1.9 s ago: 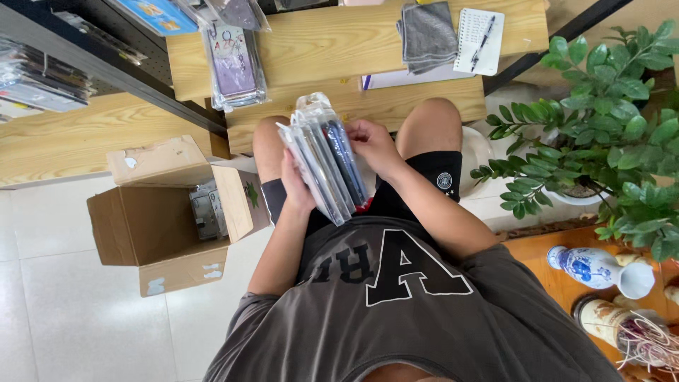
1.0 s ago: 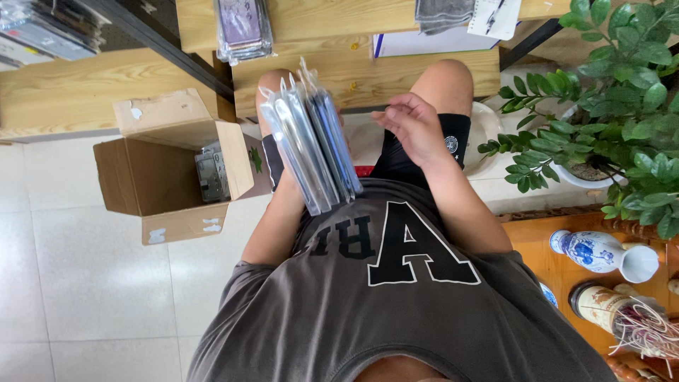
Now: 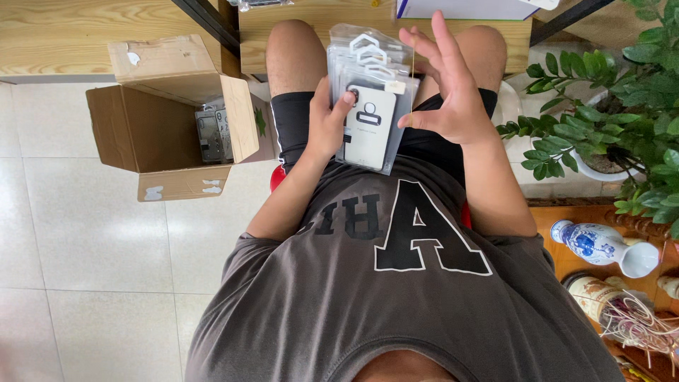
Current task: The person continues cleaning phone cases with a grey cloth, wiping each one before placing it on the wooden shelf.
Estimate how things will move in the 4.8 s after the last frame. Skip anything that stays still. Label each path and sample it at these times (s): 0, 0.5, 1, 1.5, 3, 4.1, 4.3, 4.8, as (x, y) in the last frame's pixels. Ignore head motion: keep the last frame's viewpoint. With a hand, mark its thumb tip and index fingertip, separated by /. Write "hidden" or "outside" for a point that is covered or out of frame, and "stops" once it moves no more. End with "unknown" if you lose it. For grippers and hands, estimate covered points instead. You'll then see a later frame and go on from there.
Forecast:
bundle of packaged phone cases: (367, 104) (383, 117) (377, 120) (364, 92) (320, 83) outside outside outside
small white spiral notebook: (541, 3) (541, 3) (541, 3) (541, 3) (541, 3) (541, 3) (541, 3) outside
left hand: (351, 96)/(351, 99) (372, 125)/(355, 78) (363, 104)/(363, 96) (342, 84)/(337, 77) (312, 103)/(291, 63) (385, 15)/outside (373, 6)/outside (391, 15)/outside
right hand: (400, 127)/(439, 21) (393, 130)/(419, 30) (378, 154)/(357, 113) (394, 102)/(402, 71) (333, 116)/(334, 68) outside outside outside

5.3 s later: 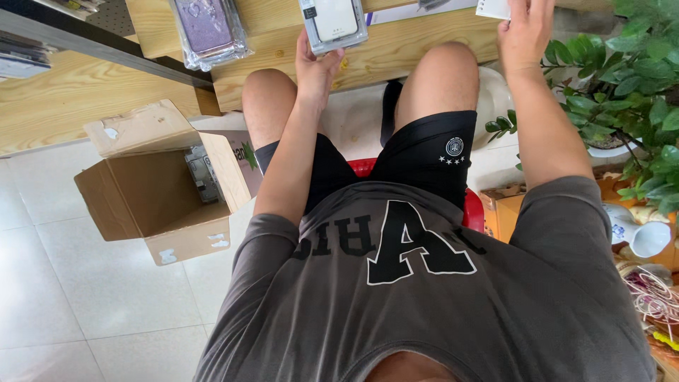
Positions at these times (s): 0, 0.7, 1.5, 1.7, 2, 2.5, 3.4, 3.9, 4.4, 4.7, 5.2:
bundle of packaged phone cases: (333, 17) (338, 33) (338, 33) (338, 33) hidden hidden hidden hidden hidden hidden hidden
small white spiral notebook: (494, 7) (459, 55) (360, 112) (387, 125) (398, 137) (371, 163) (384, 193) (383, 187) (385, 191) stops
clear ballpoint pen with grey grip: hidden (474, 94) (405, 161) (430, 155) (427, 159) (404, 245) (414, 323) (413, 325) (416, 327) stops
left hand: (348, 47)/(319, 13) (332, 90)/(348, 75) (321, 132)/(373, 96) (357, 132)/(400, 118) (366, 138)/(412, 131) (310, 214)/(378, 175) (327, 255)/(381, 248) (325, 253)/(390, 232) (326, 260)/(394, 237) (326, 260)/(389, 241) (327, 257)/(386, 244)
right hand: (514, 23)/outside (475, 117)/(469, 122) (392, 191)/(410, 202) (413, 188)/(429, 194) (485, 185)/(455, 178) (391, 251)/(378, 231) (371, 315)/(380, 303) (372, 313)/(381, 303) (375, 315)/(384, 306) stops

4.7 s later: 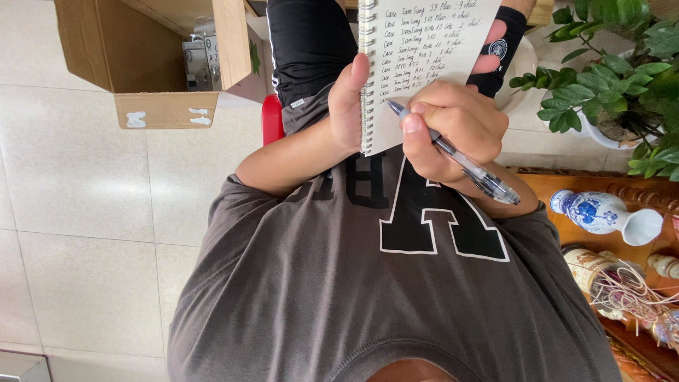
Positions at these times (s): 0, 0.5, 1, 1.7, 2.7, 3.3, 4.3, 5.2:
clear ballpoint pen with grey grip: (454, 152) (455, 155) (462, 151) (462, 146) (463, 144) (463, 140) (470, 142) (475, 138)
left hand: (360, 61)/(442, 52) (359, 66)/(434, 64) (354, 63)/(430, 63) (354, 59)/(429, 52) (353, 56)/(434, 51) (349, 55)/(428, 43) (351, 58)/(434, 47) (349, 52)/(432, 46)
right hand: (411, 118)/(418, 123) (411, 120)/(422, 126) (418, 118)/(429, 124) (417, 112)/(426, 116) (420, 108)/(431, 118) (423, 105)/(435, 117) (430, 102)/(438, 117) (434, 98)/(443, 116)

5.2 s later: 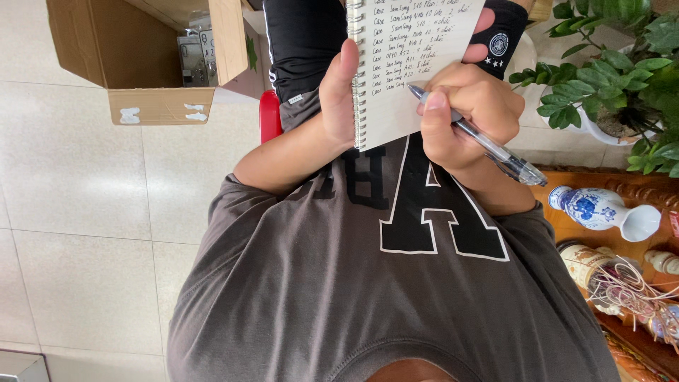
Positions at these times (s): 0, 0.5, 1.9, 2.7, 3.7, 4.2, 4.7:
small white spiral notebook: (412, 57) (410, 58) (410, 58) (409, 56) (365, 48) (313, 57) (310, 40)
clear ballpoint pen with grey grip: (476, 135) (476, 134) (482, 132) (483, 131) (504, 84) hidden hidden
left hand: (348, 47)/(433, 41) (348, 46)/(428, 38) (348, 46)/(428, 38) (345, 46)/(423, 36) (310, 11)/outside (298, 58)/(262, 12) (316, 59)/(284, 6)
right hand: (435, 94)/(444, 112) (436, 93)/(447, 110) (442, 91)/(452, 109) (444, 90)/(454, 108) (501, 64)/(485, 34) unknown

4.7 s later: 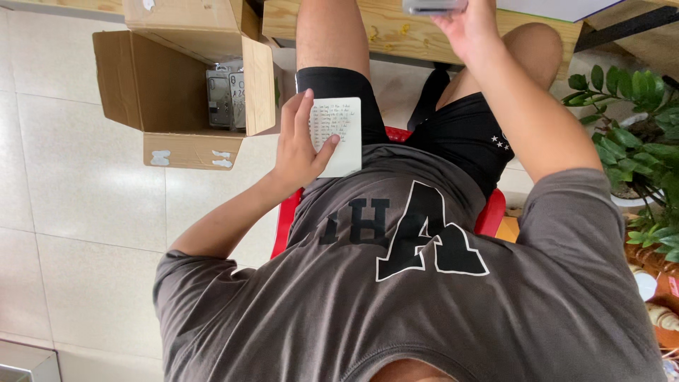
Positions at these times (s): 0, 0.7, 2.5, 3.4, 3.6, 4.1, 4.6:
bundle of packaged phone cases: (433, 6) (374, 90) hidden hidden hidden hidden hidden
small white spiral notebook: (332, 136) (321, 140) (331, 143) (408, 69) (404, 79) (409, 87) (413, 85)
clear ballpoint pen with grey grip: hidden (457, 148) hidden (502, 159) (507, 167) (492, 175) (490, 169)
left hand: (335, 137)/(310, 98) (349, 71)/(388, 77) (327, 161)/(324, 144) (354, 85)/(454, 41) (336, 103)/(438, 55) (336, 119)/(477, 69) (341, 112)/(476, 70)
right hand: outside (415, 160)/(443, 119) unknown

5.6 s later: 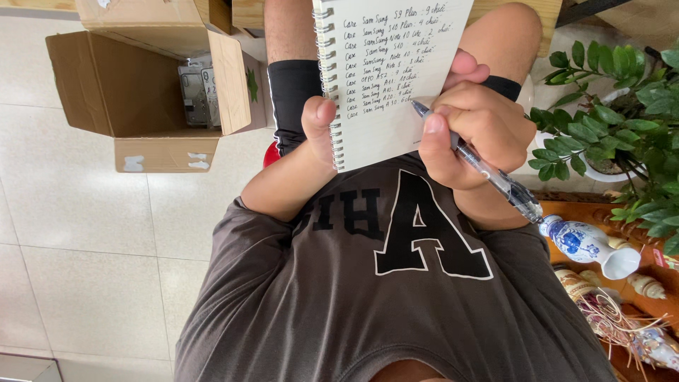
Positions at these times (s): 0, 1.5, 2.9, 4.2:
small white spiral notebook: (389, 76) (395, 72) (405, 48) outside
clear ballpoint pen with grey grip: (477, 162) (485, 151) (459, 101) hidden
left hand: (325, 110)/(455, 61) (335, 101)/(419, 62) (392, 49)/(424, 36) (377, 27)/(382, 17)
right hand: (435, 116)/(446, 130) (449, 107)/(459, 122) (434, 78)/(427, 72) outside

